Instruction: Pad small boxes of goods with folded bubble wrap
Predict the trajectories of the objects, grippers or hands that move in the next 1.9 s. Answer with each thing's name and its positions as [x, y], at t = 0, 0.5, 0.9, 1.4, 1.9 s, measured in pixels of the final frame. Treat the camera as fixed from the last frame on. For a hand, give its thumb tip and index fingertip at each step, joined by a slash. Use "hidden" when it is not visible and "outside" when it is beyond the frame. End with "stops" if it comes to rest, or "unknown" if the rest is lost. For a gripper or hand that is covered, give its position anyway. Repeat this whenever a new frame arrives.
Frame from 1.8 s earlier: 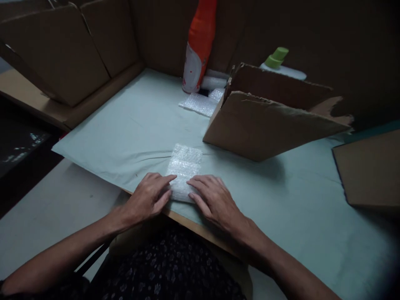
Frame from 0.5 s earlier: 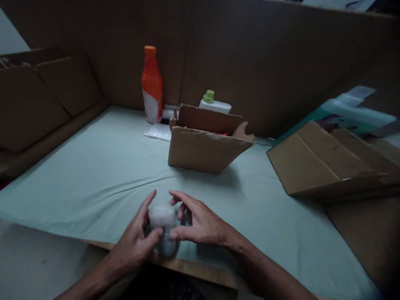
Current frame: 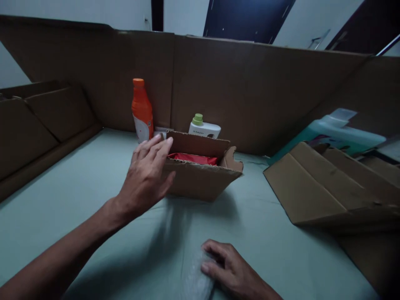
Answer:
bubble wrap strip: [200, 277] [223, 152] [169, 163] [167, 158] [187, 162]
small cardboard box with red packet: [197, 168] [196, 171] [195, 166] [193, 163] [215, 172]
left hand: [170, 172]/[178, 148] [171, 185]/[181, 181] [171, 183]/[180, 181] [149, 173]/[138, 147] [190, 200]/[177, 164]
right hand: [202, 265]/[206, 267] [237, 150]/[237, 146] [172, 161]/[176, 163] unknown

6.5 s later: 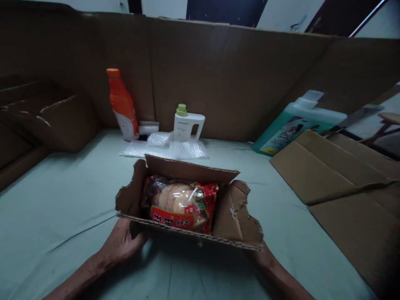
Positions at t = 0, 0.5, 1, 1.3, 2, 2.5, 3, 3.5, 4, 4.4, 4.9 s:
small cardboard box with rice crackers: [184, 207] [169, 199] [156, 192] [162, 185] [181, 159] [181, 159] [181, 159] [184, 157] stops
bubble wrap strip: [189, 150] [188, 150] [242, 190] [247, 201] [236, 200] [209, 240] [179, 229] [194, 232] [186, 235] [184, 244] [184, 244]

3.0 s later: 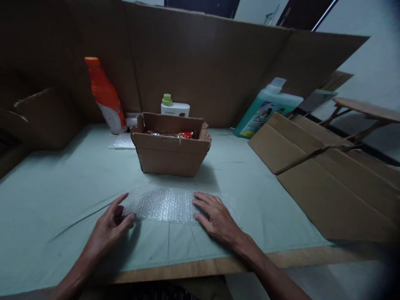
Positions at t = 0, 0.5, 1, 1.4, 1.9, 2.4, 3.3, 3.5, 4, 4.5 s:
bubble wrap strip: [175, 205] [188, 206] [181, 209] [180, 215] [180, 215] [180, 243] [167, 216] [166, 216] [163, 211] [165, 212]
left hand: [134, 211]/[126, 195] [157, 165]/[151, 150] [132, 204]/[127, 205] [129, 192]/[120, 173] [141, 185]/[136, 170] [149, 184]/[154, 175] [153, 243]/[150, 212] [157, 253]/[153, 222] [152, 239]/[155, 219] [152, 228]/[155, 212]
right hand: [198, 213]/[191, 203] [194, 161]/[195, 156] [221, 206]/[221, 207] [202, 176]/[201, 166] [204, 189]/[203, 182] [207, 287]/[194, 256] [190, 280]/[182, 263] [184, 262]/[171, 257] [178, 247]/[168, 238] [174, 240]/[167, 229]

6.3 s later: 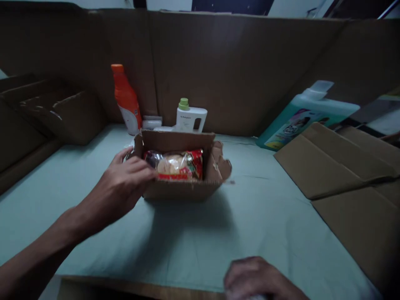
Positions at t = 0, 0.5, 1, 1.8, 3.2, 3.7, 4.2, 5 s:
small cardboard box with rice crackers: [180, 167] [167, 195] [166, 184] [167, 180] [3, 149] hidden hidden [51, 149]
bubble wrap strip: hidden hidden [207, 196] [200, 181] hidden hidden hidden hidden
small cardboard box with snack packets: [328, 160] [328, 160] [328, 160] [328, 160] [328, 160] [328, 160] [330, 166] [193, 191]
left hand: [151, 179]/[158, 183] [123, 217]/[140, 215] [109, 220]/[96, 191] [134, 220]/[127, 188] [40, 189]/[24, 188] [162, 212]/[165, 199] [173, 217]/[180, 204] [159, 218]/[154, 201]

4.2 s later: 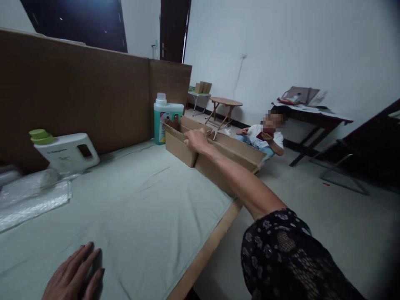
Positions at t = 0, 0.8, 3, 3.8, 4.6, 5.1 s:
small cardboard box with snack packets: [182, 142] [105, 224] [3, 243] [41, 195] [42, 186] [37, 180]
bubble wrap strip: [38, 204] [38, 204] [38, 204] [123, 235] [117, 267] [122, 265]
left hand: [93, 274]/[97, 250] outside/[37, 293] outside outside [16, 230]/outside [95, 299]/[101, 273]
right hand: [185, 140]/[186, 140] [136, 224]/[128, 215] [76, 241]/[76, 208] outside/[89, 297] [94, 189]/[94, 179] [123, 216]/[125, 213]

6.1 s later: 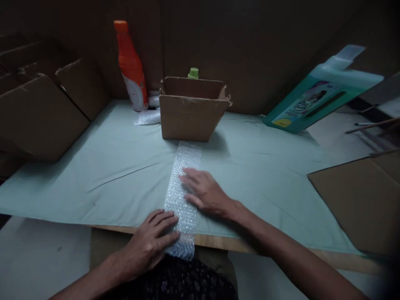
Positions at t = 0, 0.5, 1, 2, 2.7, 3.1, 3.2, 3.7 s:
bubble wrap strip: [183, 198] [183, 194] [186, 178] [183, 179] [181, 194] [181, 187] [179, 194] [198, 192]
left hand: [163, 241]/[181, 234] [163, 234]/[179, 229] [174, 189]/[180, 169] [171, 202]/[176, 189] [170, 205]/[176, 191] [163, 190]/[156, 170] [165, 192]/[158, 172] [185, 151]/[189, 126]
right hand: [186, 194]/[179, 178] [195, 171]/[191, 158] [197, 199]/[195, 184] [190, 207]/[185, 201] [191, 206]/[186, 196] [188, 194]/[181, 185] [187, 196]/[181, 188] [199, 187]/[199, 186]

